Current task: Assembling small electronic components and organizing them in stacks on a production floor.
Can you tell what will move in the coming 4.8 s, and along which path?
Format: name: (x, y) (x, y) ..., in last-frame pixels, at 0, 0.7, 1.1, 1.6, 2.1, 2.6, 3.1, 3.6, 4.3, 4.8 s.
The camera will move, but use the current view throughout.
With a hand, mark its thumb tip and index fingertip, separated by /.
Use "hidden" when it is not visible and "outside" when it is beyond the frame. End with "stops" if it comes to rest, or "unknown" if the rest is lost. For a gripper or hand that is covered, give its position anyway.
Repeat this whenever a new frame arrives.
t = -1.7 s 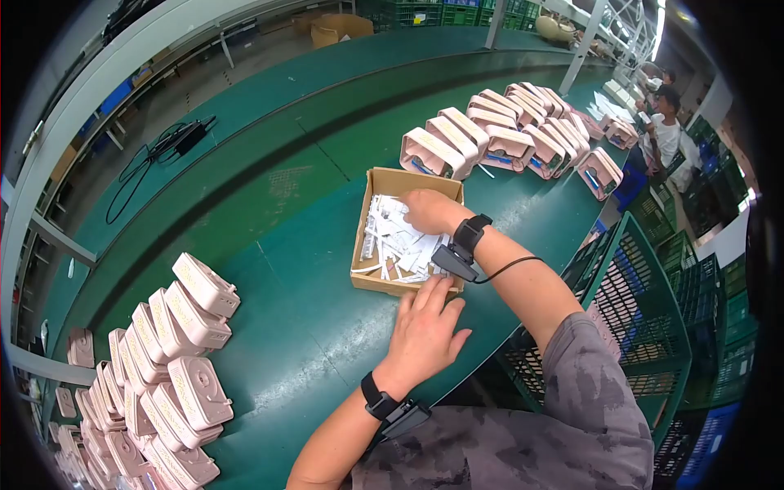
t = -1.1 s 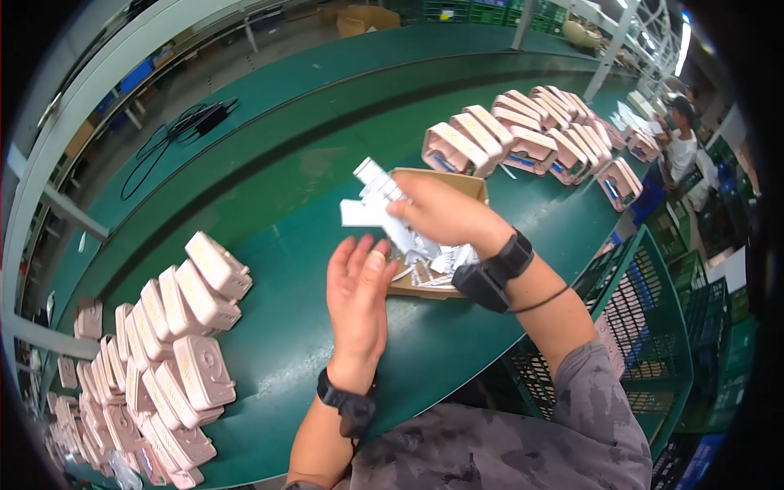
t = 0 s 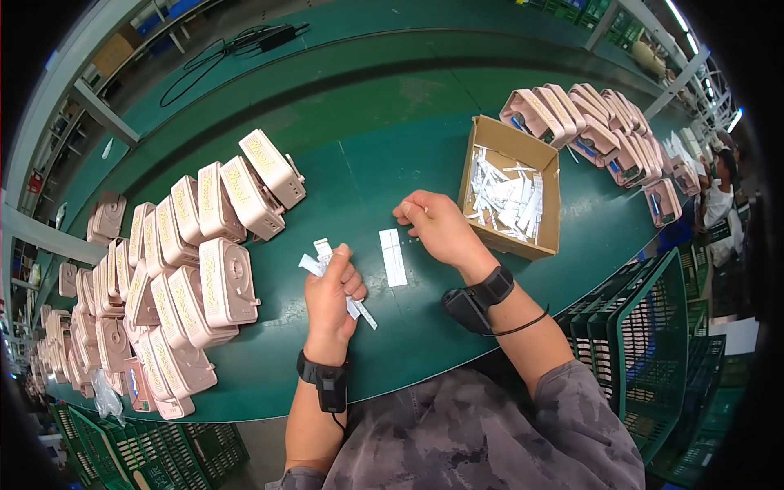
bunch of white LED strips: (331, 277) (375, 303) (324, 315) (341, 299) (367, 312) (208, 297) (222, 315) (361, 351) (329, 304) (343, 290)
wide white strip panel: (392, 257) (392, 257) (392, 257) (392, 257) (392, 257) (392, 257) (398, 243) (467, 209) stops
pink plastic housing: (229, 282) (229, 282) (229, 282) (229, 282) (229, 282) (227, 279) (255, 290) (382, 291) stops
left hand: (339, 245)/(348, 252) (391, 301)/(394, 310) (337, 292)/(348, 302) (353, 277)/(367, 279) (370, 312)/(363, 299) (207, 293)/(198, 286) (240, 309)/(240, 315) (382, 342)/(388, 353) (354, 296)/(358, 300) (364, 282)/(363, 289)
right hand: (402, 202)/(400, 213) (405, 260)/(405, 241) (444, 251)/(441, 245) (448, 247)/(446, 243) (378, 298)/(377, 287) (412, 265)/(407, 238) (406, 272)/(404, 238) (431, 278)/(429, 258) (388, 285)/(383, 278) (391, 282)/(389, 277)

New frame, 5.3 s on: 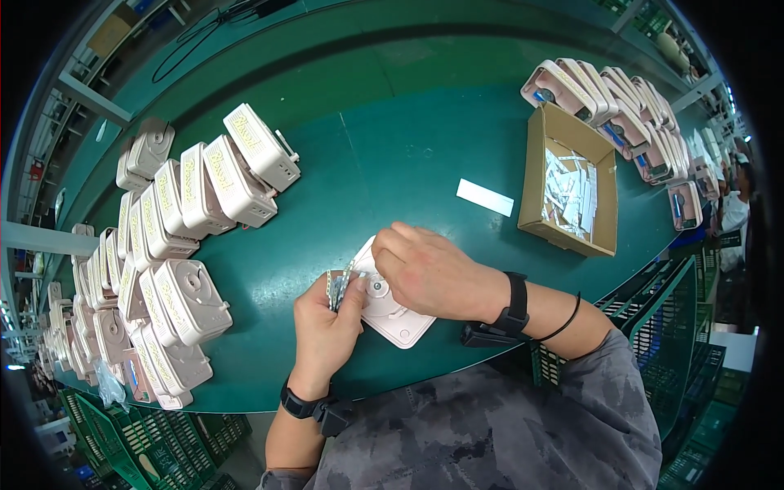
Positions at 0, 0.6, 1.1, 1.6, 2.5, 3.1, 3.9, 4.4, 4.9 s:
bunch of white LED strips: (339, 288) (347, 286) (357, 288) (357, 294) (349, 294) (353, 289) (356, 292) (355, 296) (366, 312)
left hand: (361, 281)/(362, 287) (367, 279)/(366, 281) (374, 289)/(368, 281) (370, 290)/(365, 283) (368, 293)/(367, 291) (371, 292)/(372, 284) (372, 294)/(372, 283) (369, 295)/(368, 285) (368, 304)/(374, 285)
right hand: (393, 273)/(390, 266) (396, 278)/(402, 272) (392, 283)/(395, 279) (393, 281)/(394, 277) (397, 284)/(394, 281) (399, 284)/(396, 282) (399, 281)/(389, 282) (392, 283)/(392, 283) (397, 289)/(396, 287)

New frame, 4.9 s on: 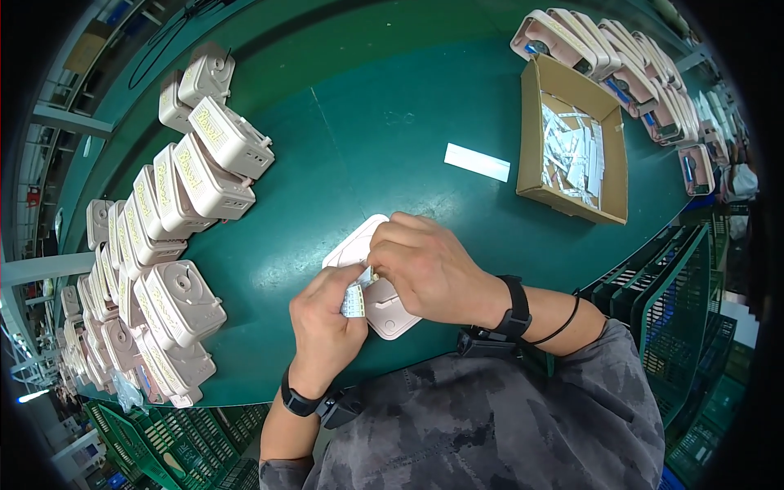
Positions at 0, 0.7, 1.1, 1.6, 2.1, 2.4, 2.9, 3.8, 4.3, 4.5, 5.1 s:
bunch of white LED strips: (355, 296) (365, 301) (346, 296) (346, 299) (332, 284) (326, 275) (355, 290) (358, 291) (299, 292) (285, 336) (318, 280)
cardboard box of strips: (572, 142) (572, 142) (572, 142) (572, 142) (572, 142) (572, 142) (572, 142) (504, 144) (515, 104) stops
pink plastic housing: (377, 277) (374, 269) (377, 270) (376, 273) (367, 272) (382, 265) (663, 189) (647, 164) stops
pink plastic housing: (207, 75) (207, 75) (207, 75) (207, 75) (207, 75) (207, 75) (207, 75) (207, 75) outside outside (340, 167)
pink plastic housing: (176, 104) (176, 104) (176, 104) (176, 104) (176, 104) (176, 104) (176, 104) (176, 104) (269, 23) (276, 27) (303, 223)
left hand: (357, 287)/(361, 267) (359, 294)/(361, 273) (357, 289)/(353, 270) (354, 290)/(354, 269) (350, 273)/(348, 267) (351, 267)/(356, 267) (383, 280)/(389, 283) (381, 282)/(388, 285) (320, 282)/(332, 284) (302, 320)/(315, 321) (339, 273)/(334, 252)
right hand: (385, 270)/(383, 269) (386, 276)/(380, 269) (382, 272)/(382, 267) (375, 274)/(375, 271) (367, 277)/(362, 259) (381, 325)/(381, 254) (646, 188)/(684, 181) (574, 132)/(571, 117) (304, 34)/outside (290, 46)/(318, 13) (363, 248)/(365, 203)

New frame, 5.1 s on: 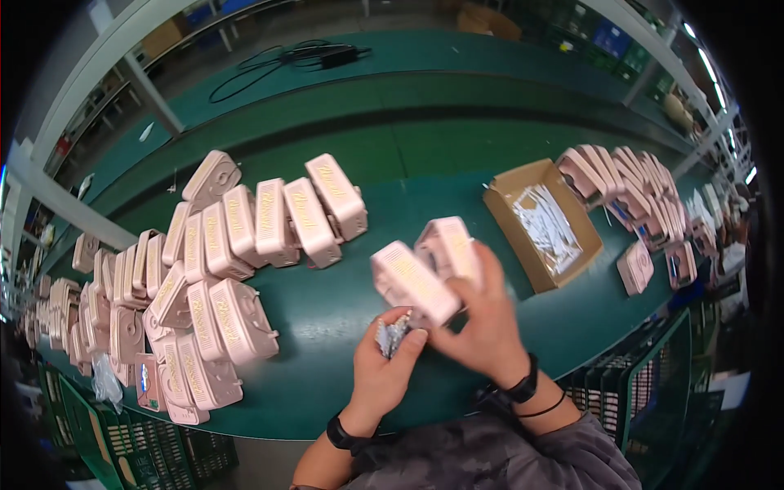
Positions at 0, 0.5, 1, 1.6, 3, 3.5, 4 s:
bunch of white LED strips: (392, 334) (275, 368) (340, 378) (396, 368) (400, 345) (409, 347) (402, 351)
pink plastic housing: (450, 251) (454, 315) (442, 337) (445, 350) (450, 352) stops
pink plastic housing: (414, 283) (314, 323) stops
left hand: (414, 331)/(408, 315) (289, 353)/(294, 351) (354, 369)/(358, 370) (415, 364)/(419, 371) (417, 340)/(413, 332) (422, 346)/(418, 338) (419, 350)/(416, 340)
right hand: (437, 315)/(447, 282) (457, 368)/(444, 352) (439, 396)/(428, 370) (447, 354)/(443, 349) (440, 335)/(439, 331) (442, 338)/(441, 337) (443, 334)/(444, 331)

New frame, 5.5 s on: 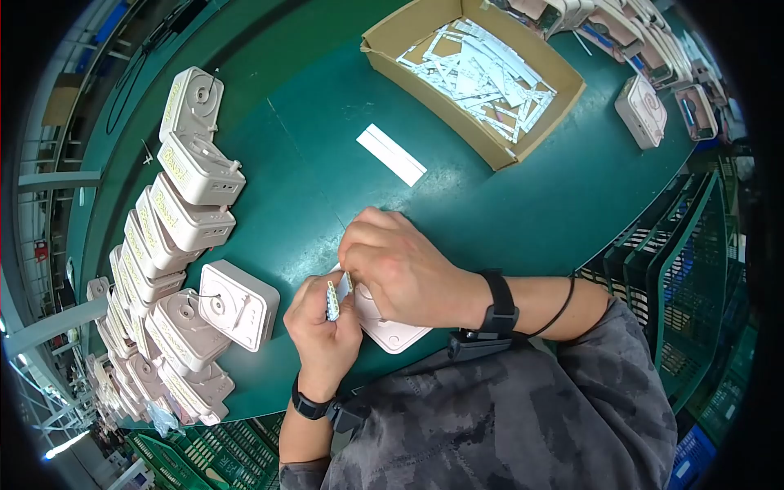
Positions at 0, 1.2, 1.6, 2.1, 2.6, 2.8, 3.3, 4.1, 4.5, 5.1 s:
bunch of white LED strips: (337, 295) (336, 322) (302, 309) (333, 317) (328, 331) (327, 333) (230, 345) (337, 386) (341, 358) (291, 374)
pink plastic housing: (386, 306) (618, 152) stops
pink plastic housing: (238, 305) (345, 269) (364, 296) (370, 325) (365, 332) (365, 332) (363, 309) (369, 301) stops
single white LED strip: hidden hidden hidden hidden hidden hidden (365, 363) (368, 355) (357, 329) (312, 339)
left hand: (345, 294)/(343, 277) (354, 314)/(358, 304) (328, 301)/(339, 296) (349, 321)/(367, 310) (286, 295)/(356, 291) (301, 308)/(360, 311) (236, 330)/(253, 326) (362, 378)/(355, 374) (371, 351)/(362, 349) (315, 358)/(309, 359)
right hand: (361, 281)/(361, 276) (409, 244)/(395, 205) (412, 303)/(414, 281) (355, 304)/(354, 296) (348, 308)/(353, 307) (337, 297)/(335, 287) (380, 335)/(369, 324) (411, 328)/(402, 321) (367, 316)/(354, 299) (293, 75)/(308, 33)

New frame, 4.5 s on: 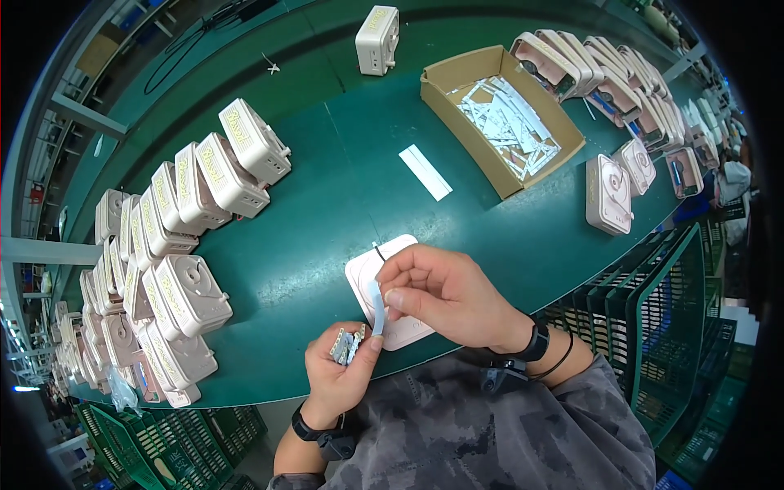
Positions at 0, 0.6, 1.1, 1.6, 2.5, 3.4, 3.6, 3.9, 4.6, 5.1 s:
bunch of white LED strips: (347, 345) (289, 357) (275, 369) (249, 384) (318, 315) (341, 339) (349, 349) (343, 353) (293, 340) (319, 315)
pink plastic housing: (377, 40) (377, 40) (358, 52) (209, 286) stops
single white LED strip: (377, 309) (323, 321) (288, 336) (254, 352) (362, 310) (384, 338) (392, 348) (392, 350) (414, 301) hidden
left hand: (378, 342)/(369, 339) (318, 345)/(311, 345) (290, 362)/(286, 363) (269, 371)/(266, 370) (343, 301)/(341, 293) (383, 328)/(372, 325) (385, 329)/(374, 329) (383, 330)/(369, 330) (321, 325)/(324, 322) (352, 307)/(352, 302)
right hand: (390, 296)/(380, 280) (374, 83)/(388, 55) (367, 43)/(373, 29) (247, 319)/(217, 270) (387, 318)/(381, 308) (387, 316)/(387, 314) (393, 322)/(394, 318) (391, 312)/(390, 311) (419, 271)/(412, 276) (376, 295)/(373, 290)

